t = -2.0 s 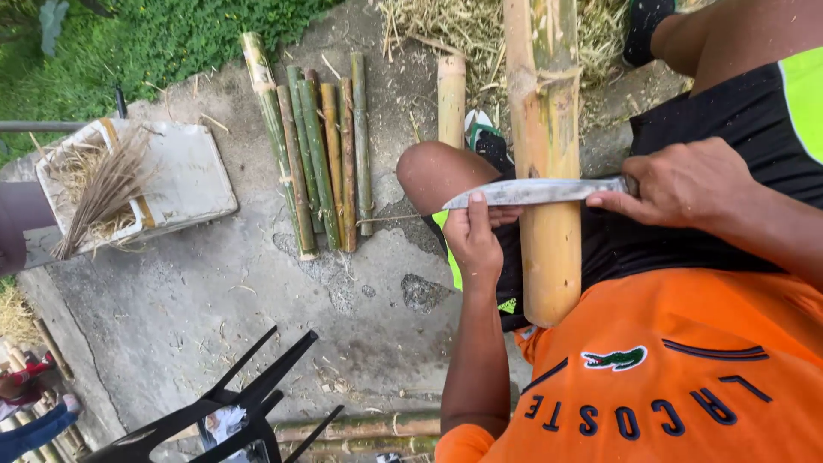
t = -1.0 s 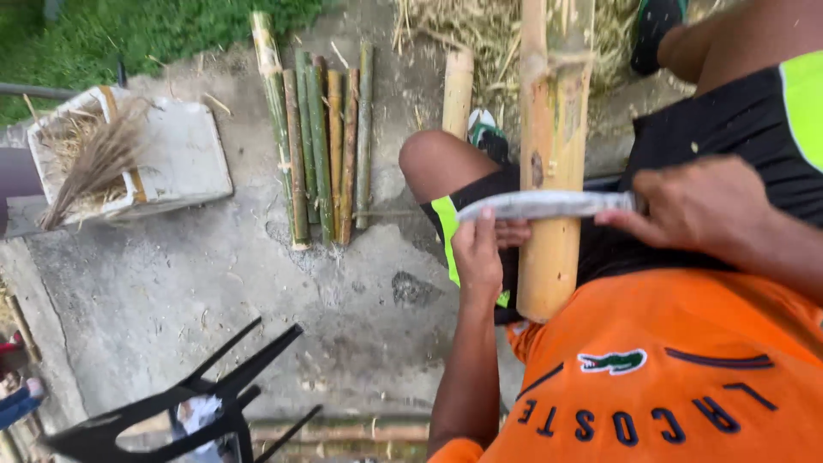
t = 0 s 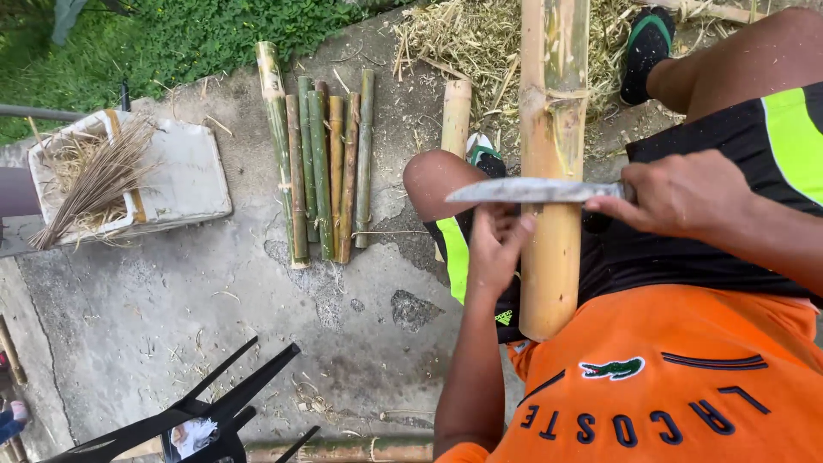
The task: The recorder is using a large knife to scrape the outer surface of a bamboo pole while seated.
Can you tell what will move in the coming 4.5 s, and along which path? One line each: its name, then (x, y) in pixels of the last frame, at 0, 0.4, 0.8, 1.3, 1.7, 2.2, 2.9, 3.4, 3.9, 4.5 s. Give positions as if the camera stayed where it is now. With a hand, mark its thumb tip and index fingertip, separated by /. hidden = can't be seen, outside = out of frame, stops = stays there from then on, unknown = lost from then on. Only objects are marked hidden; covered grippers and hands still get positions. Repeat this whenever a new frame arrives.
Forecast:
large steel knife: (543, 190) (543, 177) (551, 197) (597, 49) (563, 122) (564, 211) outside (572, 131) (574, 124) (574, 28)
left hand: (524, 211)/(509, 185) (589, 243)/(524, 195) (586, 246)/(527, 201) (587, 246)/(524, 204) (588, 243)/(527, 200) (589, 244)/(529, 203) (590, 250)/(520, 208) (591, 243)/(527, 200) (588, 247)/(523, 205) (588, 246)/(521, 204)
right hand: (595, 205)/(648, 191) (600, 177)/(646, 160) (603, 178)/(654, 158) (652, 90)/(701, 104) (612, 135)/(675, 126) (623, 192)/(681, 161) (648, 71)/(702, 83) (622, 151)/(698, 136) (629, 161)/(690, 130) (623, 106)/(695, 101)

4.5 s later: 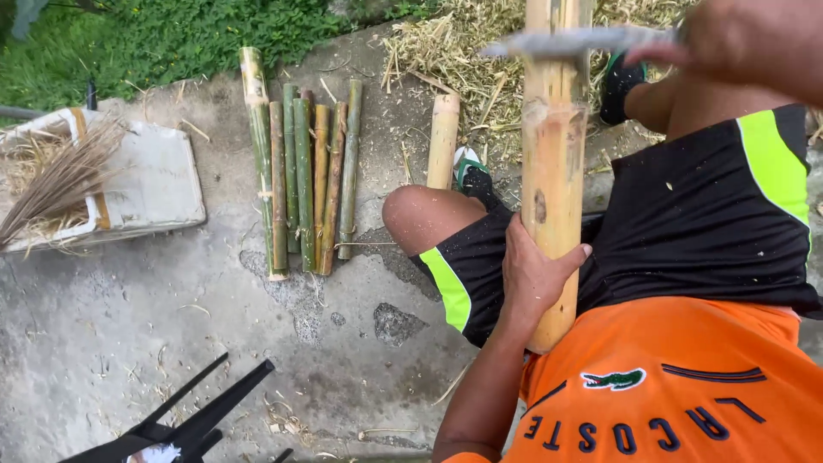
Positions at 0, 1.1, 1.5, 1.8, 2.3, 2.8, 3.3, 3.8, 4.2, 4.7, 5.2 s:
large steel knife: (585, 41) (570, 98) (673, 7) (553, 125) (533, 77) (553, 5) (547, 197) (543, 204) (548, 161) (544, 153) (550, 194)
left hand: (589, 254)/(524, 210) (589, 262)/(523, 217) (586, 233)/(524, 194) (497, 121)/(509, 127) (470, 66)/(494, 73) outside/(503, 7) (509, 211)/(504, 199) (507, 194)/(527, 199) (487, 155)/(509, 166) (489, 141)/(509, 147) (504, 175)/(526, 180)
right hand: (628, 119)/(696, 119) (631, 118)/(707, 96) (648, 94)/(703, 97) (602, 143)/(647, 132) (590, 95)/(640, 88) (612, 62)/(658, 57) (598, 214)/(632, 210) (589, 220)/(632, 213) (592, 187)/(638, 183) (583, 178)/(614, 171) (587, 210)/(616, 203)

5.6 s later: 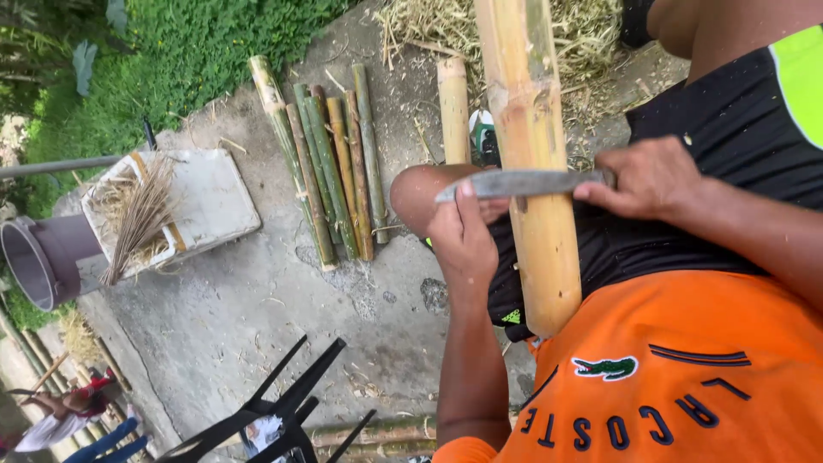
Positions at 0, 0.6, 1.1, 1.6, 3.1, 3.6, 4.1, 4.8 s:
large steel knife: (527, 183) (515, 184) (520, 131) (515, 117) (523, 166) (521, 101) (528, 174) (540, 98)
left hand: (461, 172)/(487, 168) (463, 172)/(485, 176) (474, 130)/(493, 137) (445, 142)/(471, 138) (447, 157)/(472, 154) (449, 119)/(473, 121) (584, 239)/(517, 192) (576, 219)/(511, 178)
right hand: (577, 177)/(617, 167) (566, 175)/(585, 157) (567, 139)/(583, 131) (567, 134)/(599, 113) (573, 165)/(612, 144) (574, 128)/(609, 114) (582, 175)/(624, 147) (589, 113)/(631, 103)

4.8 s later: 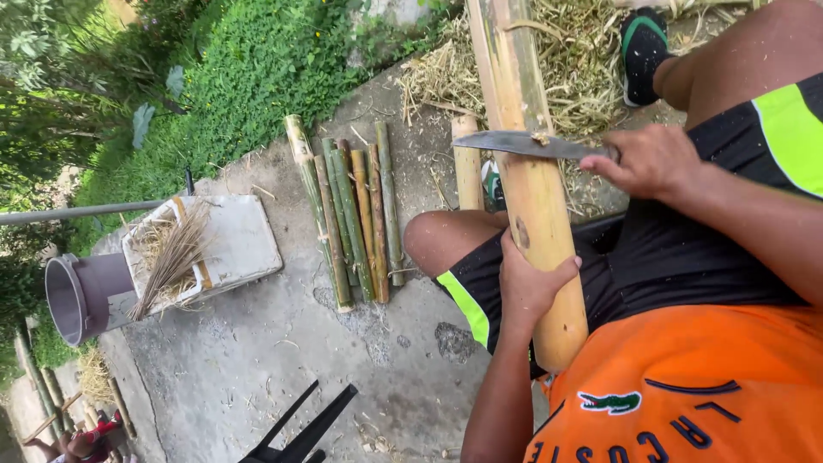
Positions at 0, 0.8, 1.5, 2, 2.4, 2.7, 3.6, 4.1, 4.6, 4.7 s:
large steel knife: (540, 145) (540, 151) (539, 221) (538, 146) (539, 205) (553, 147) (522, 161) (533, 138) (525, 132) (523, 163)
left hand: (574, 252)/(514, 214) (574, 255)/(526, 218) (571, 263)/(538, 226) (568, 262)/(523, 224) (570, 262)/(525, 221) (571, 262)/(524, 220) (568, 265)/(519, 223) stops
right hand: (584, 158)/(623, 151) (584, 188)/(625, 171) (590, 193)/(625, 174) (582, 179)/(620, 174) (590, 182)/(625, 168) (592, 172)/(617, 153) (569, 178)/(616, 171) (583, 165)/(635, 141) (577, 154)/(629, 131) (576, 147)/(624, 124)

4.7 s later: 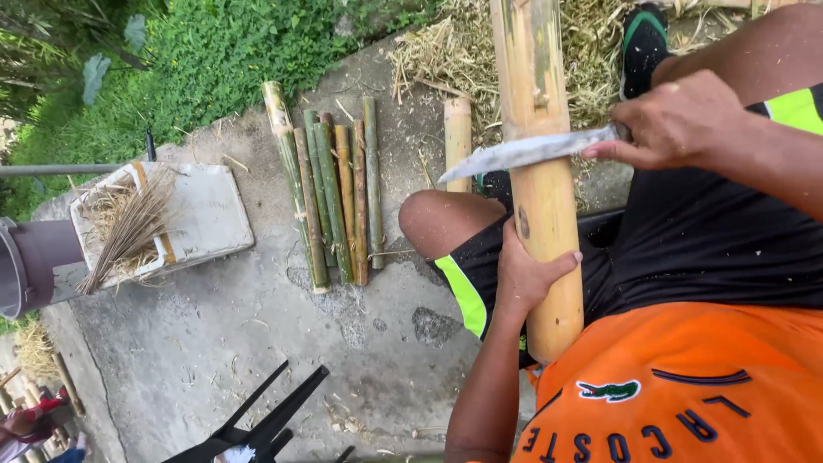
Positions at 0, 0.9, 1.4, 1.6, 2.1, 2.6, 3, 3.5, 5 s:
large steel knife: (540, 149) (536, 131) (537, 145) (538, 90) (533, 115) (528, 138) (543, 79) (564, 51) (540, 93)
left hand: (577, 257)/(525, 214) (582, 258)/(528, 212) (580, 259)/(527, 214) (581, 259)/(528, 213) (578, 263)/(525, 216) (584, 259)/(532, 211) (582, 259)/(532, 213) (585, 261)/(534, 214) (574, 267)/(550, 221)
right hand: (599, 136)/(648, 117) (596, 122)/(645, 105) (603, 130)/(658, 104) (600, 113)/(658, 87) (617, 80)/(663, 71) (585, 147)/(631, 129) (609, 94)/(654, 93) (631, 44)/(656, 39) (593, 128)/(628, 122)

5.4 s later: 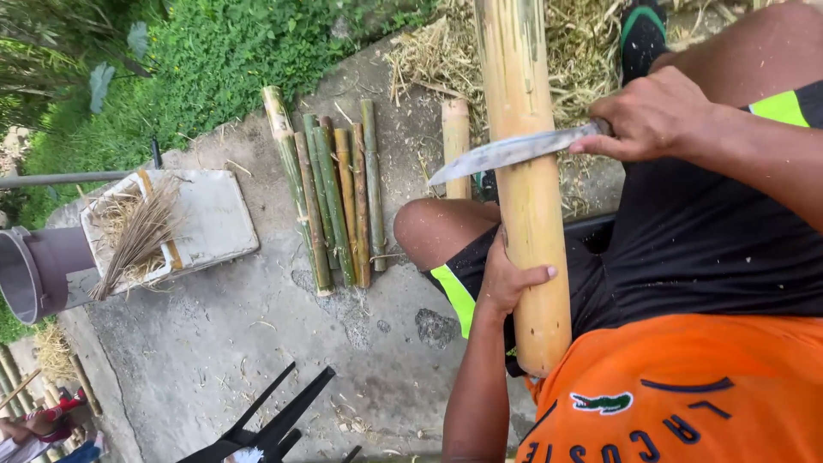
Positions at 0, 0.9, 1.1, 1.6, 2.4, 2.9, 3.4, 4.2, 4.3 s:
large steel knife: (522, 148) (513, 104) (544, 22) (549, 21) (511, 83) (534, 30) (502, 75) (519, 137) (512, 140)
left hand: (550, 269)/(535, 219) (549, 266)/(531, 214) (550, 266)/(533, 212) (548, 269)/(532, 214) (546, 272)/(526, 222) (554, 288)/(524, 239) (589, 267)/(519, 233) (443, 149)/(468, 151) (437, 152)/(461, 152)
right hand: (580, 140)/(620, 116) (582, 110)/(618, 95) (588, 73)/(617, 73) (585, 67)/(600, 65) (582, 94)/(614, 77) (589, 72)/(629, 93) (565, 119)/(604, 100) (570, 143)/(616, 113) (569, 144)/(630, 117)

